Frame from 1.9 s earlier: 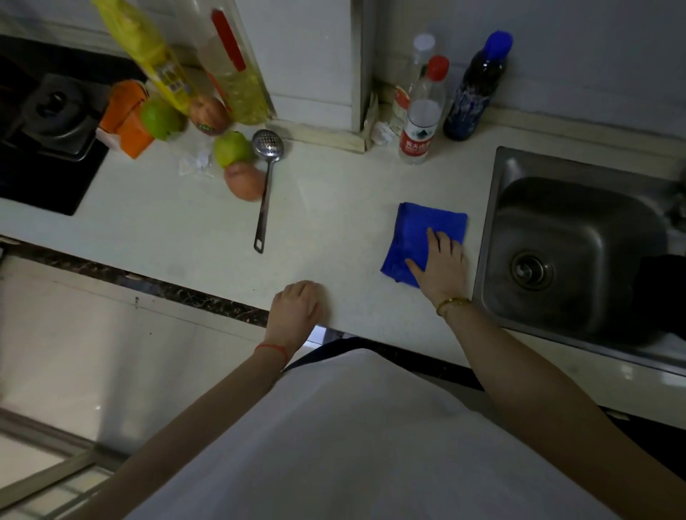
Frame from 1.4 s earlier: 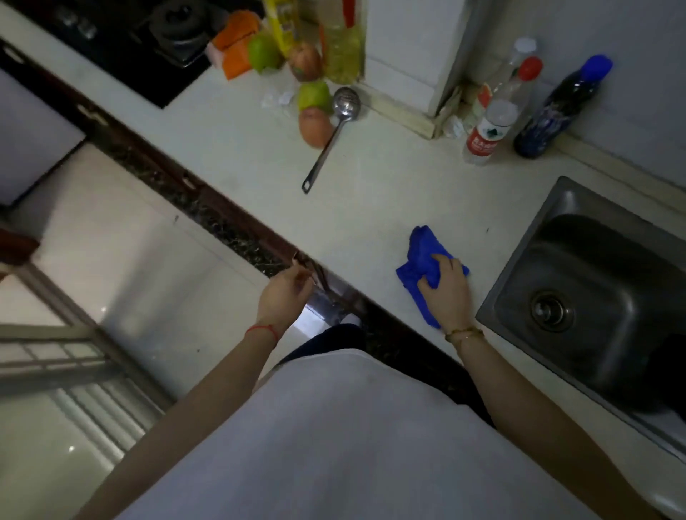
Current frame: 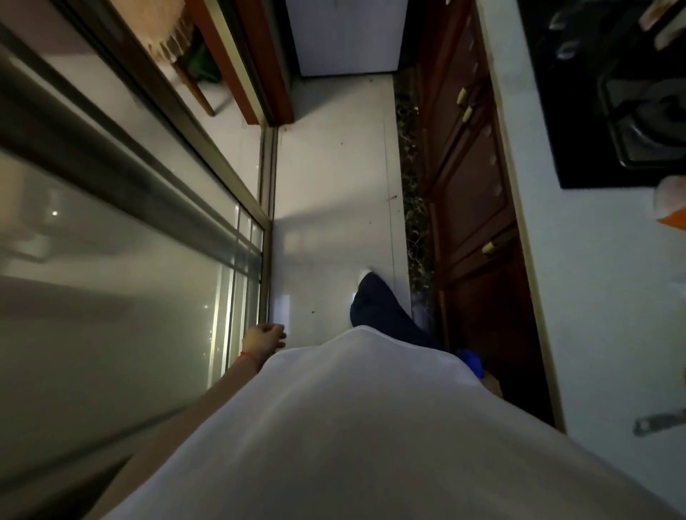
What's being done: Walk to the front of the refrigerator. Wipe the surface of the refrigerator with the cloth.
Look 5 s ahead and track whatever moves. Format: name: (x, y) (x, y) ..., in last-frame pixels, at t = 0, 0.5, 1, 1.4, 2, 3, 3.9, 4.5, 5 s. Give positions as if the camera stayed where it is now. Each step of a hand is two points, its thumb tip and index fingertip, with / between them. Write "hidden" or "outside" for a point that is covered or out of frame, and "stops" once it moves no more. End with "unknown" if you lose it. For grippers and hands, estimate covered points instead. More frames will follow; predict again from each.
blue cloth: hidden (444, 141) (413, 49) (407, 11) outside outside outside outside outside

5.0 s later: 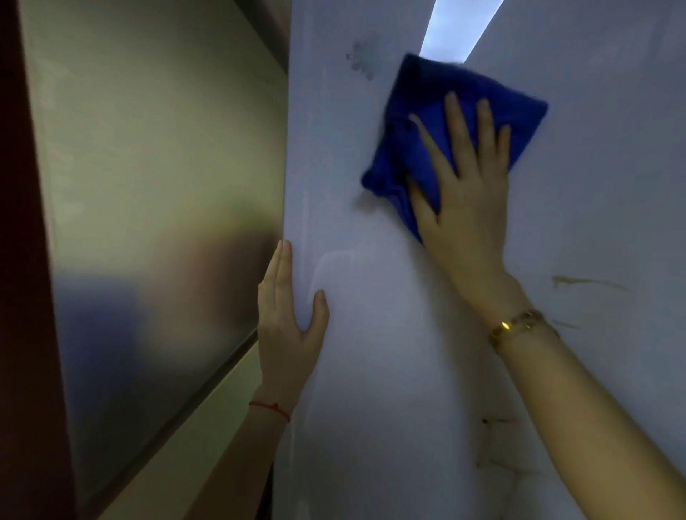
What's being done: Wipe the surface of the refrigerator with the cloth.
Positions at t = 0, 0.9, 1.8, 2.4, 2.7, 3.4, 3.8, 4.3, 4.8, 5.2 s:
blue cloth: (448, 143) (480, 254) (514, 334) (526, 285) (448, 372) (511, 411) (499, 429) (549, 403) (544, 380) (532, 428)
left hand: (317, 288)/(282, 246) (322, 289)/(284, 246) (327, 289)/(280, 251) (326, 295)/(281, 255) (329, 294)/(282, 254) (332, 344)/(292, 303) (331, 344)/(289, 304) (344, 334)/(294, 297) (343, 333)/(293, 297) (343, 334)/(285, 301)
right hand: (410, 168)/(424, 117) (455, 277)/(459, 228) (491, 357)/(496, 311) (486, 304)/(507, 260) (432, 397)/(428, 354) (489, 445)/(489, 396) (490, 452)/(484, 412) (530, 425)/(535, 384) (521, 403)/(534, 360) (511, 456)/(515, 411)

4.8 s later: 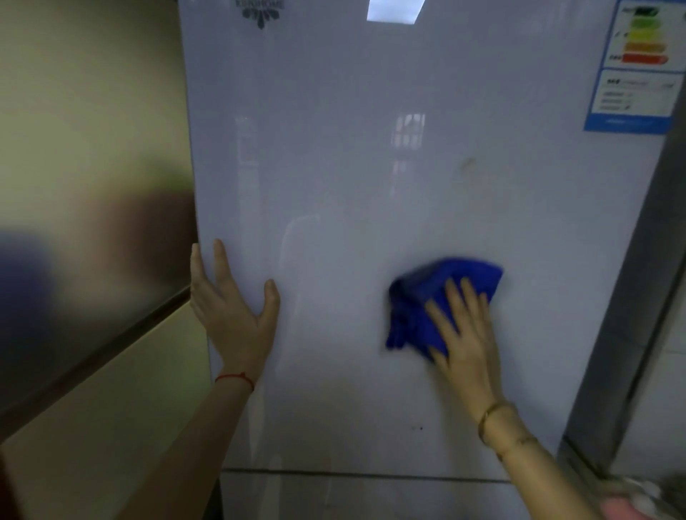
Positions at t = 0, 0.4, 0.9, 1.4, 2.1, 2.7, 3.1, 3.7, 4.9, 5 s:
blue cloth: (439, 306) (431, 346) (449, 336) (432, 243) (473, 181) (449, 355) (480, 301) (481, 198) (412, 346) (457, 311)
right hand: (425, 327)/(429, 288) (416, 372)/(416, 332) (425, 358)/(429, 325) (416, 270)/(419, 230) (445, 209)/(460, 166) (428, 372)/(435, 341) (452, 316)/(470, 288) (444, 221)/(471, 183) (411, 354)/(400, 329) (446, 331)/(450, 301)

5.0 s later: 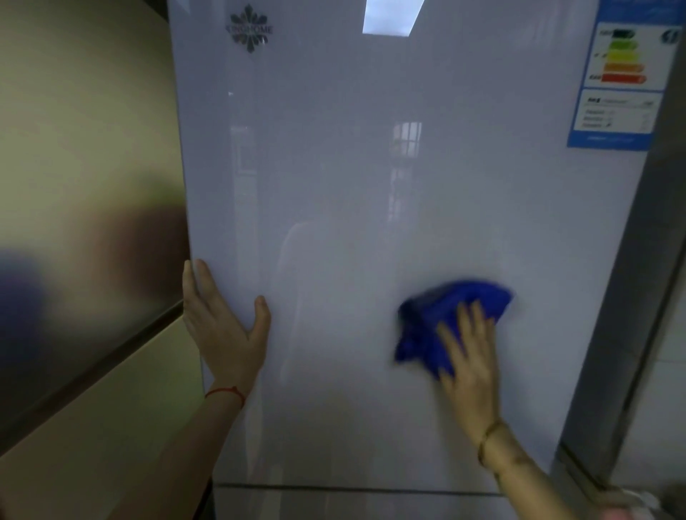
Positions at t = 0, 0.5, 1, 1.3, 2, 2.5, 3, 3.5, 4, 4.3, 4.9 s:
blue cloth: (448, 324) (429, 312) (340, 324) (370, 426) outside outside outside outside outside outside outside
left hand: (255, 293)/(195, 265) (253, 293)/(195, 265) (253, 292)/(196, 265) (248, 382)/(205, 349) outside outside stops
right hand: (438, 344)/(441, 314) (419, 332)/(420, 298) (339, 342)/(327, 313) (374, 447)/(362, 414) outside outside outside outside outside outside outside

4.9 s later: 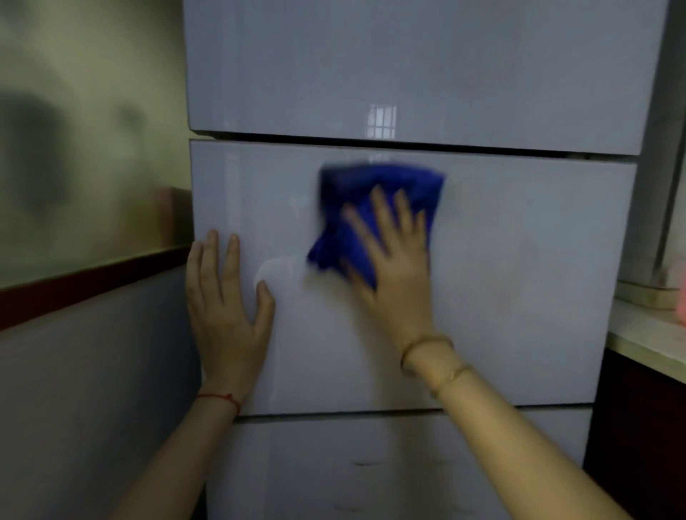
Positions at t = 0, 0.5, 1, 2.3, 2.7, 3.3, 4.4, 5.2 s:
blue cloth: (376, 222) (360, 244) (340, 263) (418, 172) (442, 200) (521, 221) (395, 197) (366, 298)
right hand: (345, 253)/(356, 208) (337, 274)/(339, 229) (324, 296)/(322, 252) (385, 196)/(406, 157) (407, 220)/(431, 181) (486, 233)/(536, 190) (360, 221)/(377, 178) (362, 319)/(349, 288)

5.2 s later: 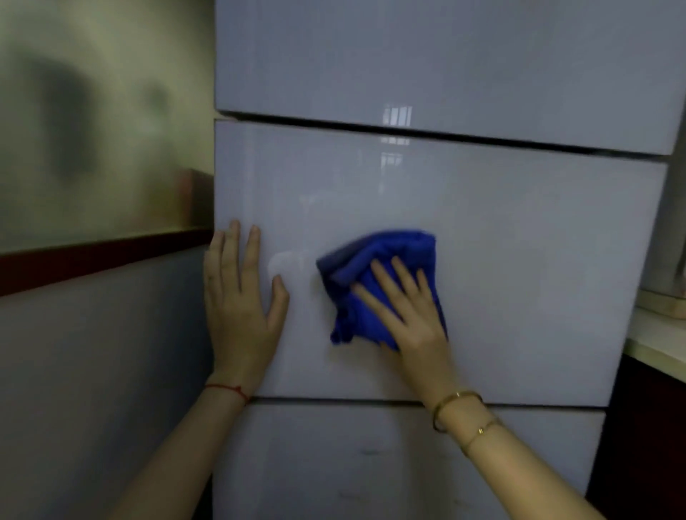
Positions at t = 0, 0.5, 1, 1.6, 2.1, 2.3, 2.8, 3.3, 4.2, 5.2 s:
blue cloth: (382, 287) (377, 416) (374, 464) (365, 506) outside outside outside outside (486, 511) (390, 436)
left hand: (271, 274)/(248, 231) (260, 501)/(242, 457) (267, 501)/(246, 470) outside/(238, 491) outside/(238, 492) outside/(239, 492) outside/(238, 492) outside/(238, 492) (300, 494)/(273, 463) (265, 496)/(236, 464)
right hand: (376, 309)/(365, 276) (359, 442)/(349, 406) (358, 478)/(350, 458) outside/(342, 498) outside outside outside outside (458, 505)/(479, 478) (365, 441)/(373, 409)

